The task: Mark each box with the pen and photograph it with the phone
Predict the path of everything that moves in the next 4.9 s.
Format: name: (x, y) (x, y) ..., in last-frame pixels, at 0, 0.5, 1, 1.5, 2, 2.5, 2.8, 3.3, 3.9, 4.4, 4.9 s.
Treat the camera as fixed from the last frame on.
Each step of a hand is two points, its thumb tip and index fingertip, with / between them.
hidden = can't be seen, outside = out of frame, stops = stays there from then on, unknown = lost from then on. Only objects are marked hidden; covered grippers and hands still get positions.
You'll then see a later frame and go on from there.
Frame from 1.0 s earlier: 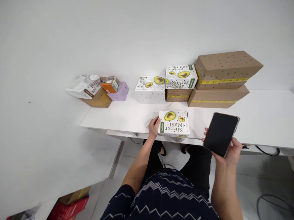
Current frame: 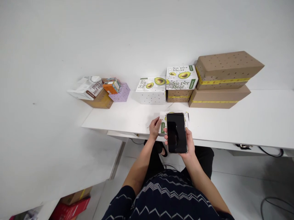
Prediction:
white avocado Super Meal box: (174, 124) (174, 124) (174, 124) (174, 124) (166, 124) (142, 81) (153, 79) stops
smartphone in clear case: (177, 133) (177, 132) (204, 130) (221, 128) (222, 131) stops
small orange and green box: (112, 86) (112, 86) (112, 86) (112, 86) (112, 86) (112, 86) (112, 86) (112, 85) (155, 120) (168, 126) (170, 123)
left hand: (160, 119)/(160, 117) (160, 119)/(160, 117) (160, 120)/(160, 118) (161, 120)/(160, 117) (156, 128)/(156, 124) (131, 82)/(130, 82) (140, 76)/(138, 79) (115, 88)/(107, 83) (150, 125)/(148, 121) (159, 127)/(162, 130) (162, 125)/(165, 125)
right hand: (184, 127)/(170, 126) (184, 126)/(171, 124) (209, 127)/(201, 122) (214, 128)/(221, 125) (178, 133)/(178, 128) (165, 125)/(163, 121) (163, 125)/(161, 122) (162, 123)/(162, 127) (171, 122)/(168, 122) (175, 133)/(174, 125) (176, 129)/(175, 125)

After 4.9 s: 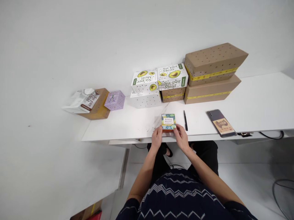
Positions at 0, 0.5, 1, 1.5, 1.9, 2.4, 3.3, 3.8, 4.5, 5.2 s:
small orange and green box: (169, 123) (165, 121) (165, 121) (166, 121) (169, 122) (170, 121) (171, 118) stops
black pen: (186, 120) (186, 120) (186, 120) (186, 120) (186, 119) (190, 119) (186, 116) (181, 117) (181, 117) (194, 111)
left hand: (161, 127)/(164, 126) (169, 130)/(158, 121) (172, 130)/(159, 123) (168, 131)/(163, 122) (173, 131)/(165, 121) (169, 127)/(163, 122) (172, 125)/(166, 118) (169, 125)/(166, 118) stops
right hand: (175, 129)/(174, 124) (174, 130)/(172, 127) (175, 132)/(172, 128) (183, 121)/(186, 115) (187, 121)/(185, 114) (189, 121)/(190, 118) (176, 117)/(176, 118) (174, 120)/(173, 121) (174, 119)/(173, 121) (185, 114)/(184, 117)

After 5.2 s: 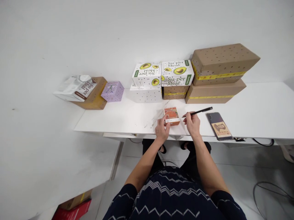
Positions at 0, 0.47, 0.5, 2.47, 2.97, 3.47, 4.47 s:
smartphone in clear case: (219, 126) (219, 126) (219, 126) (174, 132) (174, 131) (179, 129) (216, 125)
black pen: (198, 112) (188, 119) stops
right hand: (186, 113)/(184, 117) (188, 120)/(194, 123) (192, 121)/(198, 122) (181, 127)/(169, 126) (180, 125)/(167, 124) (187, 124)/(172, 123) (198, 122)/(201, 118)

